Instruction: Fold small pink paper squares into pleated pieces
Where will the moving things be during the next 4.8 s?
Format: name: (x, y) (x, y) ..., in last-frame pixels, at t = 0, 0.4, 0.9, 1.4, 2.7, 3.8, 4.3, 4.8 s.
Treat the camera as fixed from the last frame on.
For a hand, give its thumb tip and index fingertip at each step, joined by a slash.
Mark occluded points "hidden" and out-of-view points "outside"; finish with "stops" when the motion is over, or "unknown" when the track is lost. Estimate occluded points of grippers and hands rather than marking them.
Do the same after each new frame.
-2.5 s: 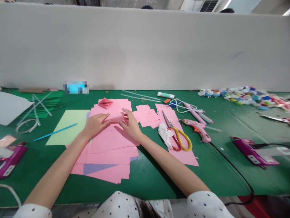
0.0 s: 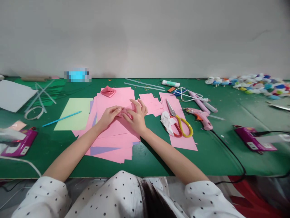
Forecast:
small pink paper square: (121, 113) (125, 113) (127, 120) (126, 124) (130, 129) (120, 132) (121, 130) (126, 128)
left hand: (123, 109)/(125, 111) (125, 109)/(123, 106) (127, 116)/(124, 112) (125, 116)/(125, 117) (131, 123)/(129, 126) (118, 111)/(116, 119) (114, 112)/(120, 116) unknown
right hand: (123, 114)/(124, 115) (124, 110)/(131, 117) (129, 113)/(133, 113) (127, 117)/(128, 120) (127, 116)/(134, 124) (113, 130)/(123, 130) (117, 125)/(125, 130) (123, 118)/(124, 124)

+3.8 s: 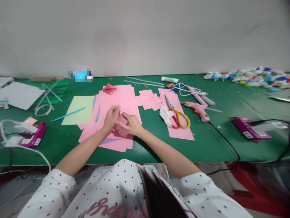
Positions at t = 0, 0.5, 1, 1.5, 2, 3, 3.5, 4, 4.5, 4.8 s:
small pink paper square: (121, 124) (122, 123) (127, 121) (124, 121) (124, 120) (123, 123) stops
right hand: (115, 123)/(124, 122) (119, 118)/(126, 123) (124, 111)/(125, 117) (123, 112)/(124, 119) (122, 113)/(122, 118) (123, 114)/(127, 122) (122, 115)/(128, 122) stops

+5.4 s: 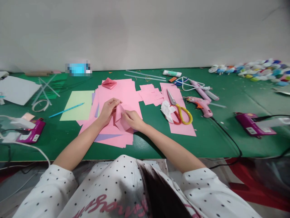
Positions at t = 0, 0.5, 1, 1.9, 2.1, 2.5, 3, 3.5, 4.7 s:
left hand: (120, 101)/(121, 104) (123, 103)/(121, 108) (123, 104)/(120, 108) (125, 106)/(117, 111) (126, 108)/(117, 112) (125, 108)/(118, 113) (125, 108)/(119, 113) (126, 110)/(116, 114) (126, 112)/(121, 115)
right hand: (121, 113)/(126, 119) (122, 110)/(127, 117) (123, 109)/(127, 116) (124, 106)/(129, 113) stops

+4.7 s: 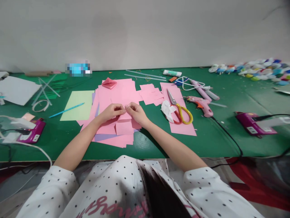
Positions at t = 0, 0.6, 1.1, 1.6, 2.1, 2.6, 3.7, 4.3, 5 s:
small pink paper square: (124, 121) (126, 116) (126, 116) (127, 115) (128, 114) (126, 115) (122, 119) stops
right hand: (125, 106)/(130, 111) (129, 102)/(134, 108) (128, 103)/(129, 107) (128, 104)/(128, 105) (128, 102)/(130, 104) (127, 104)/(128, 105) (124, 106)/(128, 110) (126, 105)/(129, 108) (130, 106)/(131, 107)

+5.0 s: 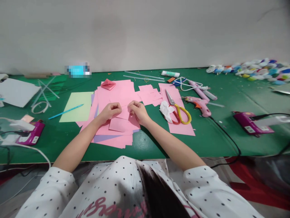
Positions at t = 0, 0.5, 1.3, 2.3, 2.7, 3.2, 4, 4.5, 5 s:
right hand: (128, 107)/(130, 108) (125, 108)/(127, 109) (131, 99)/(130, 105) (123, 107)/(127, 111) (124, 108)/(128, 110) (122, 109)/(125, 111) (127, 106)/(129, 108) (124, 106)/(127, 110) (123, 108)/(126, 109)

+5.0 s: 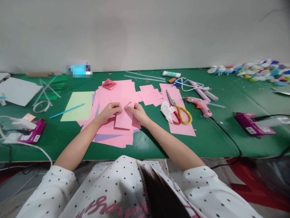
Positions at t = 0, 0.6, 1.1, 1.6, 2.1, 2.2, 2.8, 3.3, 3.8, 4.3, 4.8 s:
small pink paper square: (124, 117) (128, 113) (126, 111) (122, 112) (123, 111) (123, 111) (125, 107) (124, 108) (125, 109) stops
left hand: (121, 112)/(119, 113) (121, 111)/(119, 112) (125, 107)/(120, 111) (123, 104)/(123, 107) (122, 103)/(122, 106) (122, 103)/(122, 107) (122, 102)/(121, 103) (122, 103)/(122, 103) (122, 102)/(121, 104) stops
right hand: (124, 107)/(127, 109) (128, 103)/(129, 105) (129, 102)/(131, 98) unknown

